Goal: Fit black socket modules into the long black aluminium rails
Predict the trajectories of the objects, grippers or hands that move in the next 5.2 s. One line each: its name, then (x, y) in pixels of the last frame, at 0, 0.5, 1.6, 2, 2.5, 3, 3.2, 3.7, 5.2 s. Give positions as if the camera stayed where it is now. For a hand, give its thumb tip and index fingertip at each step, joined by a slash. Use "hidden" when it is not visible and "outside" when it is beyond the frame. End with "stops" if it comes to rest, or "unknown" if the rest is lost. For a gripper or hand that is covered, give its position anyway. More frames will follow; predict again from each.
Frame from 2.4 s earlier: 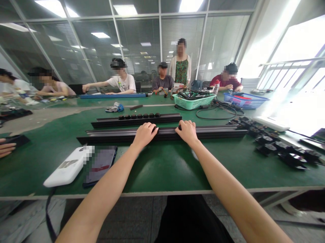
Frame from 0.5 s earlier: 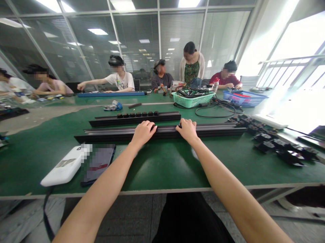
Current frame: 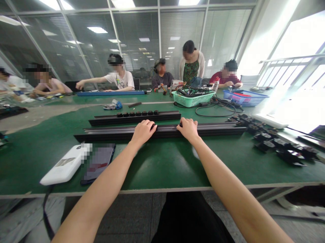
right hand: (180, 125)/(180, 124) (181, 125)/(181, 124) (183, 125)/(183, 124) (183, 125)/(184, 123) (181, 125)/(183, 125) (181, 125)/(183, 125) (181, 125)/(183, 125) (182, 125)/(185, 125) (182, 126)/(188, 126)

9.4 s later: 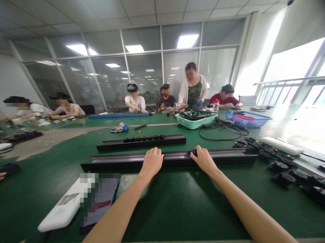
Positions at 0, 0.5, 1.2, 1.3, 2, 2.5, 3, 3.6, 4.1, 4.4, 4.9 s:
black socket module: (194, 153) (197, 152) (198, 152) (198, 152) (198, 153) (199, 153) stops
right hand: (192, 152)/(195, 153) (194, 152)/(197, 152) (194, 153)/(199, 153) (194, 153)/(199, 153) (195, 153)/(199, 153) (195, 153)/(199, 153) (196, 153)/(200, 153) (197, 153)/(201, 152) stops

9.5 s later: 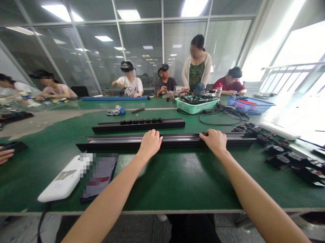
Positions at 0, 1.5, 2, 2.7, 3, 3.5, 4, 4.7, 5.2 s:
black socket module: (206, 135) (208, 134) (208, 134) (209, 135) (209, 135) (209, 135) (211, 136) stops
right hand: (201, 133)/(206, 136) (205, 134)/(209, 136) (203, 135)/(208, 137) (203, 135)/(209, 137) (204, 135)/(209, 136) (205, 135)/(209, 135) (206, 135)/(211, 135) (207, 134)/(212, 135) (209, 134)/(213, 135)

